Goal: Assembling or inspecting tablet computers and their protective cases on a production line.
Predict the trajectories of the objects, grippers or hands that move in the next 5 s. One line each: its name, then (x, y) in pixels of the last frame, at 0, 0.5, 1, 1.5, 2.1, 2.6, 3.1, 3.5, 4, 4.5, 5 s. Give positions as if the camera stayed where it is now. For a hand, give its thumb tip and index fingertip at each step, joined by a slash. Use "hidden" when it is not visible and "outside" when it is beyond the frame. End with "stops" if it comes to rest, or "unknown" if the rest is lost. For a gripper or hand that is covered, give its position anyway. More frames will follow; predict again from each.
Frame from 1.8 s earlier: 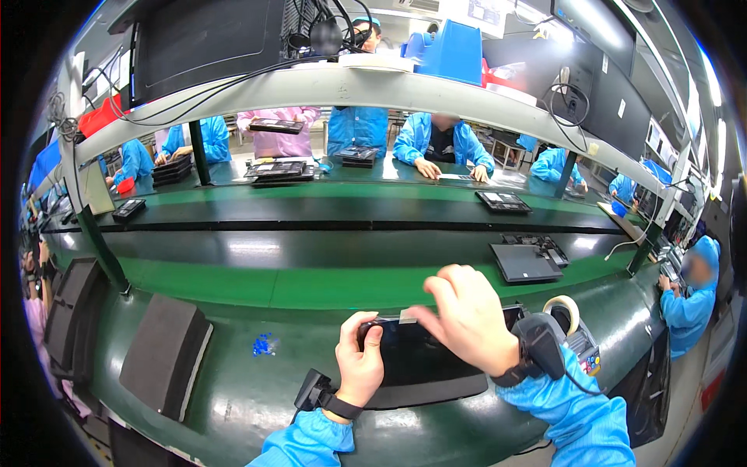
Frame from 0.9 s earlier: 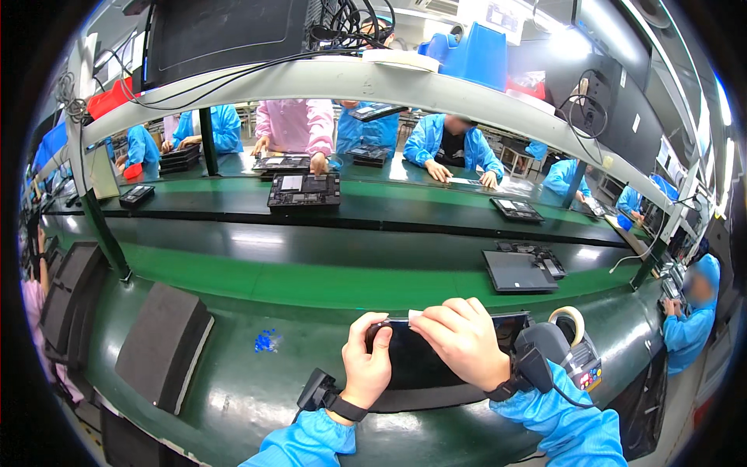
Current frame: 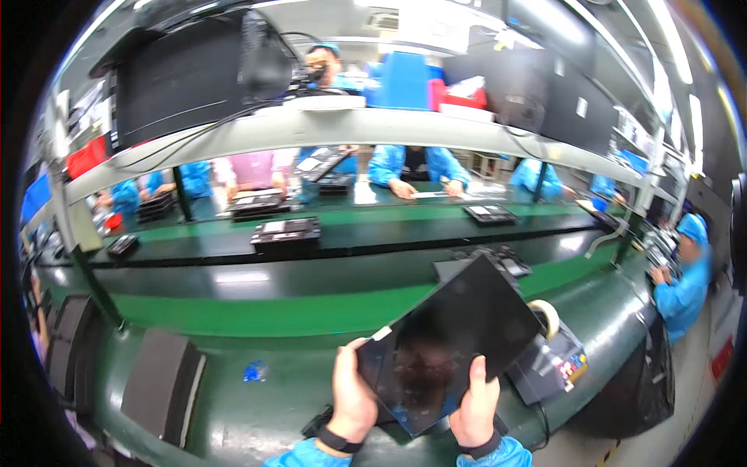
black Acer tablet: (446, 344) (493, 372) (467, 376) (459, 383) (458, 386) (458, 381) (322, 304) (280, 292) (311, 281) stops
black Acer tablet: (484, 262) (484, 262) (484, 262) (484, 262) (484, 262) (484, 262) (484, 262) (484, 262) (484, 262) (460, 258) (455, 264)
small piece of cream tape: (382, 334) (484, 409) (433, 421) (417, 432) (410, 438) (414, 435) (331, 339) (299, 304) (339, 291) stops
small piece of cream tape: hidden hidden (584, 375) (473, 351) (471, 349) (463, 342) (360, 297) hidden hidden hidden hidden
left hand: (336, 344)/(354, 335) (371, 350)/(378, 344) (387, 355)/(390, 349) (390, 359)/(393, 350) (390, 358)/(393, 350) (383, 355)/(386, 347) (248, 307)/(265, 301) (229, 304)/(236, 297) (336, 298)/(334, 304) (369, 284)/(366, 285) (365, 291)/(362, 292)
right hand: (478, 362)/(469, 350) (523, 402)/(519, 411) (587, 376)/(583, 379) (470, 352)/(482, 355) (479, 341)/(463, 345) (469, 342)/(463, 339) (487, 337)/(464, 357) (476, 346)/(456, 369) stops

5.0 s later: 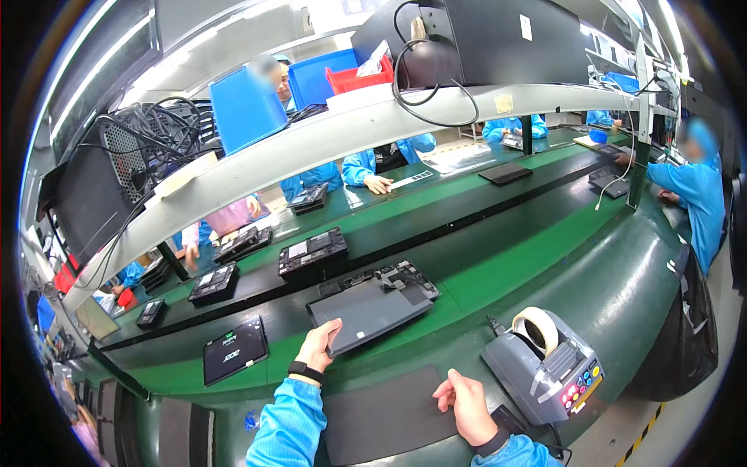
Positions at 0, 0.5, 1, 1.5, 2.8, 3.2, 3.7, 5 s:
black Acer tablet: (371, 308) (354, 432) (352, 455) (319, 465) (320, 463) (318, 465) (330, 456) (312, 444)
left hand: (337, 320)/(338, 320) (316, 453)/(319, 443) outside (267, 456)/(257, 444) (315, 443)/(310, 441) (309, 441)/(309, 441) (254, 415)/(250, 413) (329, 348)/(342, 376)
right hand: (453, 371)/(437, 396) (496, 383)/(478, 406) (428, 448)/(436, 443) (392, 450)/(387, 445) (399, 452)/(392, 442) (400, 450)/(392, 443) (400, 447)/(394, 441) (397, 446)/(385, 452)

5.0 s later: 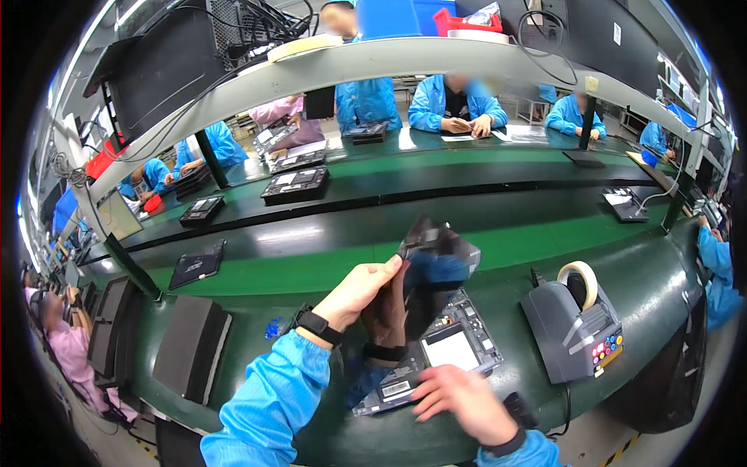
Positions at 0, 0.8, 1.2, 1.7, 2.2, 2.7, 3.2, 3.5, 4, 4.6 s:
black Acer tablet: (418, 321) (419, 349) (414, 351) (416, 350) (423, 355) (427, 357) (422, 344) (423, 341) (433, 345) (427, 351)
left hand: (396, 255)/(398, 290) (333, 341)/(333, 354) (358, 366)/(350, 380) (359, 370)/(346, 381) (366, 365)/(348, 380) (368, 374)/(353, 389) (353, 320)/(353, 320) (355, 319)/(352, 316) (354, 328)/(343, 323) (343, 335)/(336, 330)
right hand: (442, 369)/(422, 377) (485, 313)/(487, 319) (478, 318)/(489, 314) (478, 308)/(493, 310) (482, 312)/(504, 315) (487, 316)/(492, 317) (496, 305)/(496, 303) (493, 304)/(498, 306) (509, 326)/(521, 315) (627, 371)/(625, 374)

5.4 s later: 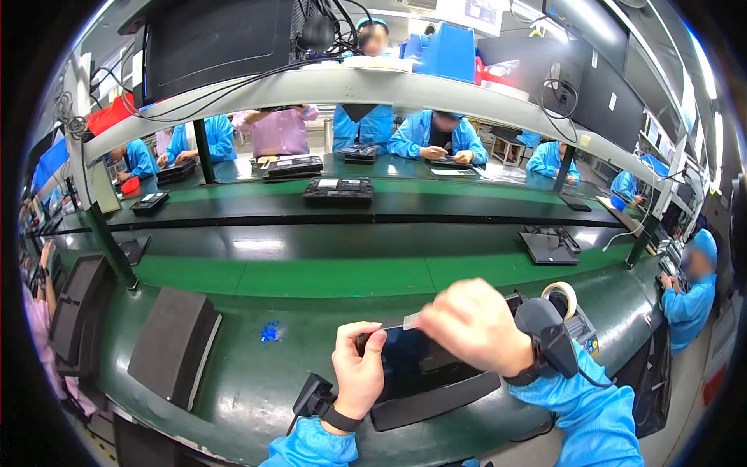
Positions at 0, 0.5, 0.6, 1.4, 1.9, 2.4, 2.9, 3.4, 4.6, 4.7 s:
black Acer tablet: (426, 360) (439, 350) (421, 340) (468, 313) (477, 364) (468, 366) (469, 351) (450, 352) (474, 323) (463, 299)
small piece of cream tape: (411, 321) (414, 319) (391, 314) (391, 306) (436, 414) (434, 414) (438, 400) (420, 401) (446, 384) (424, 352)
small piece of cream tape: hidden hidden hidden hidden hidden (575, 371) (464, 337) (454, 331) (429, 298) (395, 247)
left hand: (382, 331)/(374, 326) (379, 329)/(371, 324) (362, 326)/(354, 321) (353, 325)/(350, 325) (381, 342)/(383, 349) (373, 337)/(379, 331) (380, 338)/(383, 331) (382, 340)/(384, 331) (349, 316)/(363, 310) (322, 287)/(339, 283)
right hand: (424, 331)/(424, 316) (424, 333)/(439, 319) (437, 344)/(453, 332) (477, 343)/(474, 332) (502, 372)/(490, 379) (581, 374)/(574, 382) (468, 339)/(475, 341) (455, 331)/(454, 341) (471, 314)/(446, 340) (493, 308)/(468, 326)

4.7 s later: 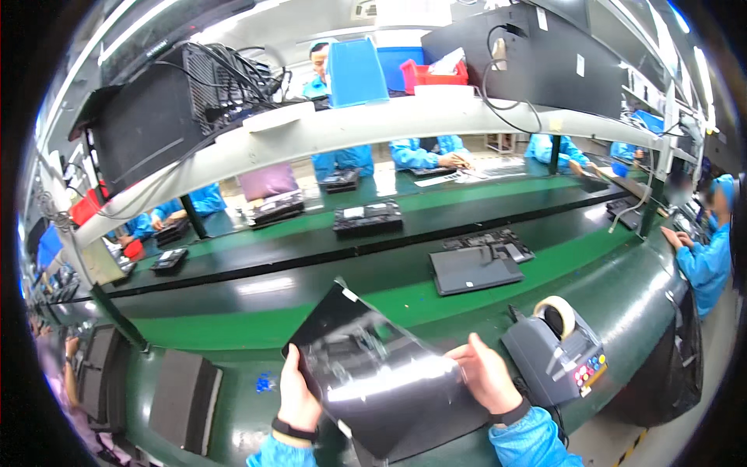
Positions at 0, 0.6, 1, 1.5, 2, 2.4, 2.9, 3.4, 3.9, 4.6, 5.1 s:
black Acer tablet: (379, 376) (326, 296) (258, 322) stops
opened tablet with loose screen: (480, 262) (480, 262) (480, 262) (480, 262) (480, 262) (480, 262) (480, 262) (480, 262) (480, 262) (368, 285) (342, 313)
stack of dark gray foam pads: (455, 401) (455, 401) (400, 410) (366, 458) (368, 437) (149, 402) (166, 398) stops
small piece of cream tape: (344, 428) (343, 309) (273, 342) stops
left hand: (289, 344)/(305, 337) (290, 306)/(301, 305) (340, 407)/(317, 400) (339, 462)/(273, 420) (344, 458)/(312, 437) (124, 422)/(137, 417) (138, 412)/(149, 409) (148, 425)/(138, 418) (317, 390)/(310, 378) (324, 390)/(319, 381) (287, 386)/(297, 378)
right hand: (471, 339)/(444, 363) (465, 351)/(470, 352) (432, 376)/(453, 360) (442, 401)/(432, 349) (438, 390)/(433, 363) (476, 337)/(460, 340) (471, 340)/(458, 347) (458, 348)/(449, 355) (436, 303)/(447, 298) (437, 259)/(445, 272) (446, 294)/(437, 307)

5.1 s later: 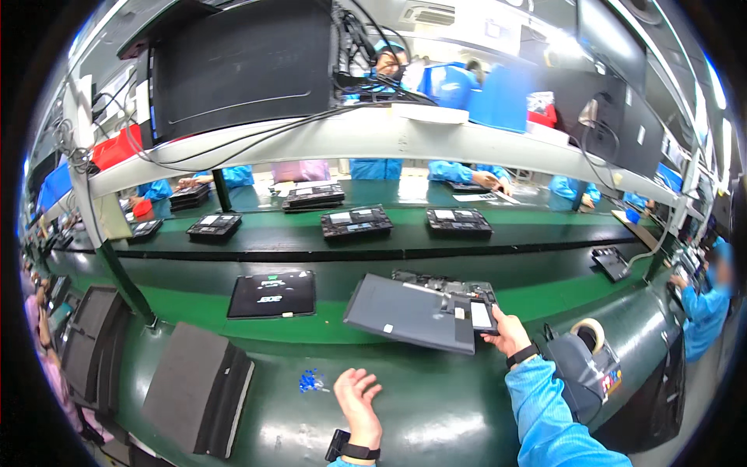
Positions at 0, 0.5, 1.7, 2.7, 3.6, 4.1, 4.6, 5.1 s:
opened tablet with loose screen: (423, 311) (474, 382) (492, 380) (498, 378) (503, 379) (505, 379) (509, 378) (515, 360)
left hand: (344, 380)/(350, 372) (375, 381)/(384, 387) (408, 369)/(398, 378) (413, 369)/(399, 371) (383, 361)/(379, 359) (309, 369)/(306, 367) (284, 349)/(279, 346) (426, 300)/(436, 317)
right hand: (496, 306)/(484, 317) (520, 363)/(508, 376) (481, 371)/(472, 373) (481, 371)/(470, 372) (484, 371)/(475, 371) (483, 368)/(474, 371) (485, 368)/(475, 369) (437, 397)/(423, 415)

